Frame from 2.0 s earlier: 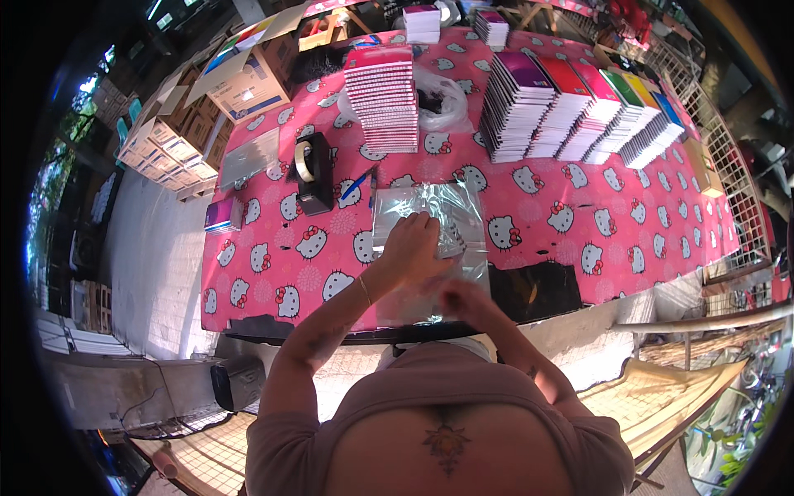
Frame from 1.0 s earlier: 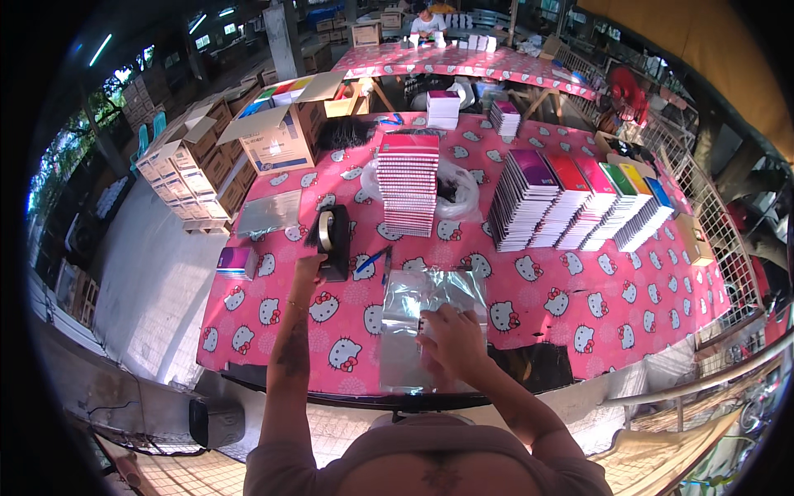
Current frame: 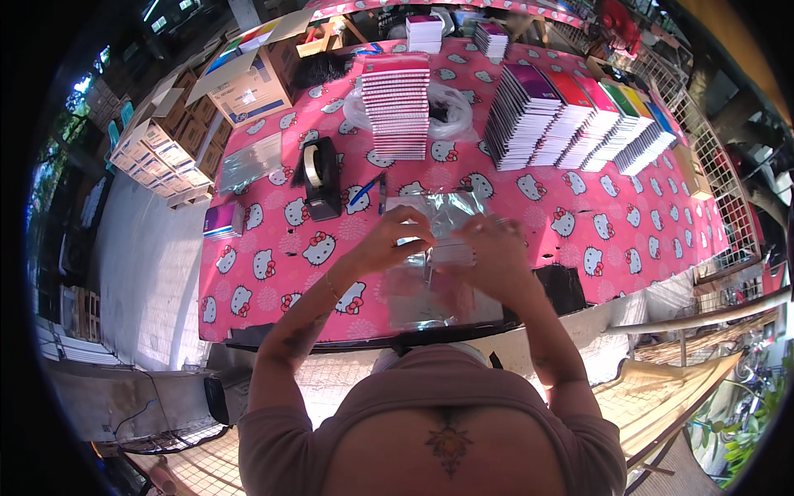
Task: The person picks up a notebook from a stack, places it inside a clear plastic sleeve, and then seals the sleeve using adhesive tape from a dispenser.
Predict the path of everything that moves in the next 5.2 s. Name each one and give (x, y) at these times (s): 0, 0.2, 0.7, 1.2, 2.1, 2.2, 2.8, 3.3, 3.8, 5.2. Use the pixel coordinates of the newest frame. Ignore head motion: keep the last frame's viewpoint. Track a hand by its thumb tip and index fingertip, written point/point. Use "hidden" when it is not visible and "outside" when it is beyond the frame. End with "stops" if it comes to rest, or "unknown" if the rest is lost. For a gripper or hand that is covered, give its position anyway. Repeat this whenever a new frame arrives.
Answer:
left hand: (425, 248)/(433, 242) (433, 244)/(439, 239) (456, 244)/(440, 194) (439, 242)/(440, 227) (445, 254)/(442, 247) (445, 251)/(439, 246) (442, 245)/(433, 233) (439, 246)/(437, 242) (437, 245)/(434, 241) (319, 193)/(307, 192)
right hand: (449, 267)/(457, 235) (479, 271)/(490, 236) (463, 279)/(454, 254) (450, 244)/(449, 231) (452, 267)/(451, 248) (451, 264)/(452, 243) (451, 253)/(449, 235) (451, 248)/(450, 232) stops

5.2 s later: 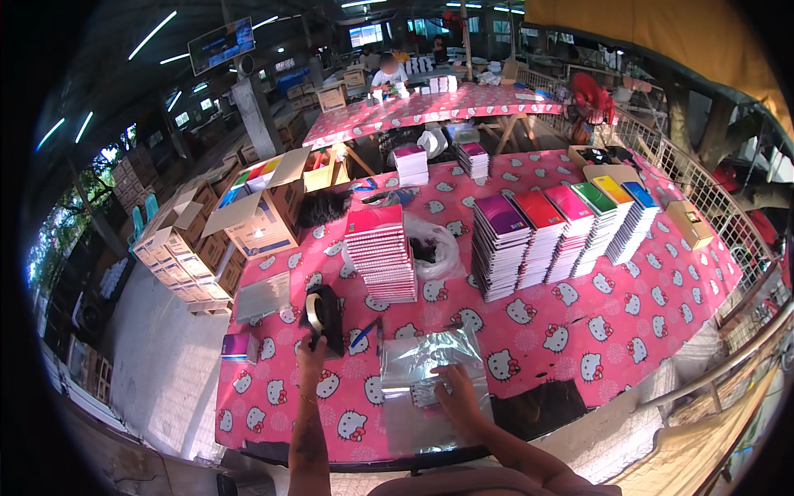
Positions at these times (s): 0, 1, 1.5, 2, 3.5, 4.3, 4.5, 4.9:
plastic-wrapped bundle of small notebooks: (428, 392) (429, 394) (425, 395) (427, 394) (232, 339) (401, 333) stops
bundle of assorted-color spiral notebooks: hidden hidden hidden hidden hidden (641, 195) (655, 238) (600, 341)
left hand: (320, 336)/(311, 334) (400, 374)/(397, 369) (422, 382)/(430, 376) (445, 414)/(413, 375) (217, 339)/(228, 349) (608, 226)/(610, 208) (608, 206)/(616, 192) (595, 305)/(598, 299)
right hand: (437, 385)/(433, 371) (441, 384)/(445, 366) (437, 383)/(442, 364) (446, 409)/(451, 375) (538, 384)/(541, 376) (639, 219)/(640, 199) (664, 252)/(666, 241) (602, 329)/(597, 320)

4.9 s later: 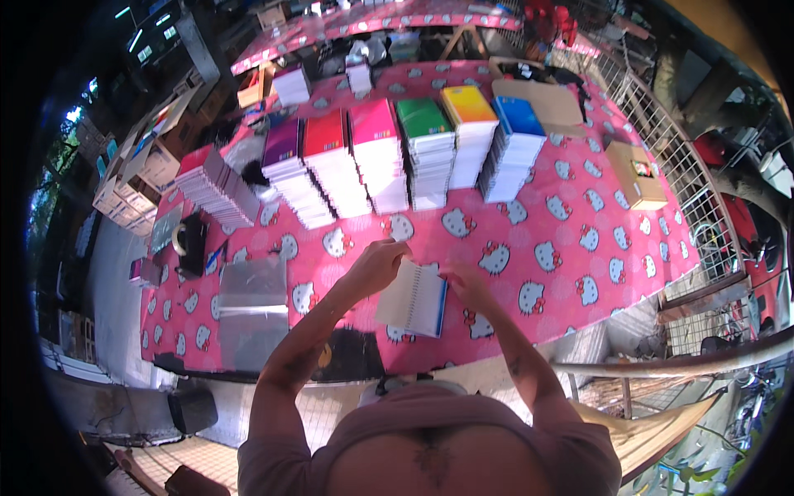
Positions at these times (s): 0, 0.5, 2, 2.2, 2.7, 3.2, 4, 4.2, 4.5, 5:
bundle of assorted-color spiral notebooks: (419, 300) (411, 308) (418, 307) (417, 310) (417, 310) (417, 310) (412, 312) (397, 312) (332, 336) (311, 334)
red spiral notebook: (324, 133) (324, 133) (391, 263) (405, 308) (417, 310) hidden hidden hidden hidden hidden
red spiral notebook: hidden hidden (311, 136) (311, 136) (340, 220) (424, 308) hidden hidden hidden hidden
green spiral notebook: (423, 118) (423, 118) (423, 118) (423, 118) (432, 263) hidden hidden hidden hidden hidden
purple spiral notebook: (282, 143) (282, 143) (282, 143) (282, 143) (282, 143) (293, 133) (409, 308) (393, 314) (332, 330) hidden
left hand: (403, 255)/(410, 249) (414, 317)/(416, 296) (373, 302)/(382, 288) (393, 298)/(395, 281) (343, 208)/(337, 207) (297, 173)/(292, 145) (398, 305)/(393, 293) (382, 326)/(378, 303) (328, 356)/(318, 333) (321, 352)/(304, 310)
right hand: (449, 281)/(443, 269) (459, 194)/(455, 169) (425, 309)/(423, 292) (441, 253)/(449, 229) (455, 256)/(450, 245) (533, 147)/(529, 124) (424, 300)/(431, 301) (402, 297)/(404, 295) (351, 304)/(346, 310) (309, 357)/(337, 304)

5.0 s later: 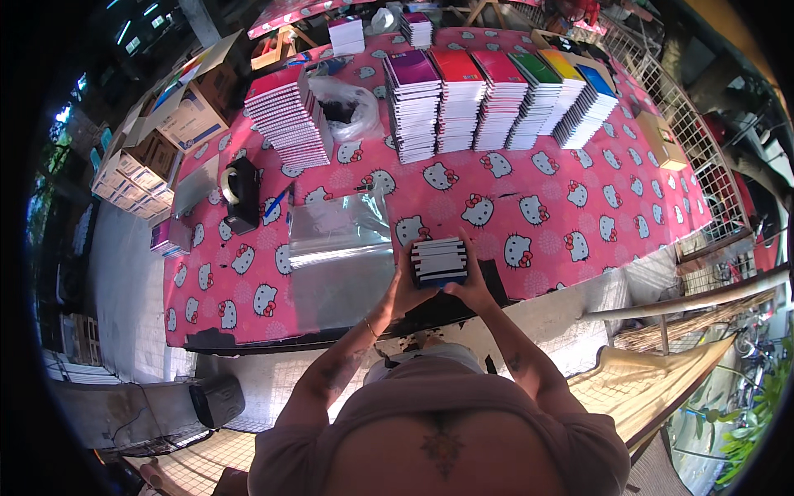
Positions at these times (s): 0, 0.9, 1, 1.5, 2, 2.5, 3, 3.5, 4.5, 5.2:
bundle of assorted-color spiral notebooks: (439, 263) (380, 261) (333, 252) (336, 246) (325, 244) (317, 246) stops
left hand: (439, 286)/(420, 241) (383, 256)/(353, 247) (334, 240)/(323, 246) (328, 233)/(317, 249) (316, 248)/(315, 248) (322, 300)/(321, 294) (323, 307)/(322, 302) (322, 303)/(320, 297) stops
right hand: (444, 287)/(462, 230) (411, 270)/(419, 219) (394, 264)/(394, 218) (383, 244)/(381, 228) (370, 249)/(371, 242) (374, 295)/(374, 284) (328, 72)/(331, 9) (295, 23)/outside (258, 49)/(243, 27) unknown

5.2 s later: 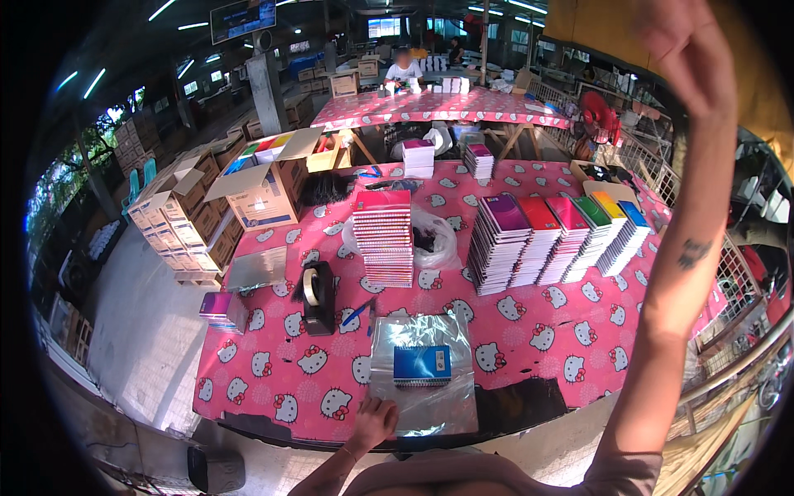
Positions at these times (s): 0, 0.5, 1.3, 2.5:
left hand: (394, 412)/(393, 405) (391, 390)/(393, 387) (394, 373)/(394, 368) (421, 323)/(423, 317)
right hand: (651, 22)/outside (509, 351)/(483, 323) (475, 228)/(443, 199) (424, 398)/(422, 374)

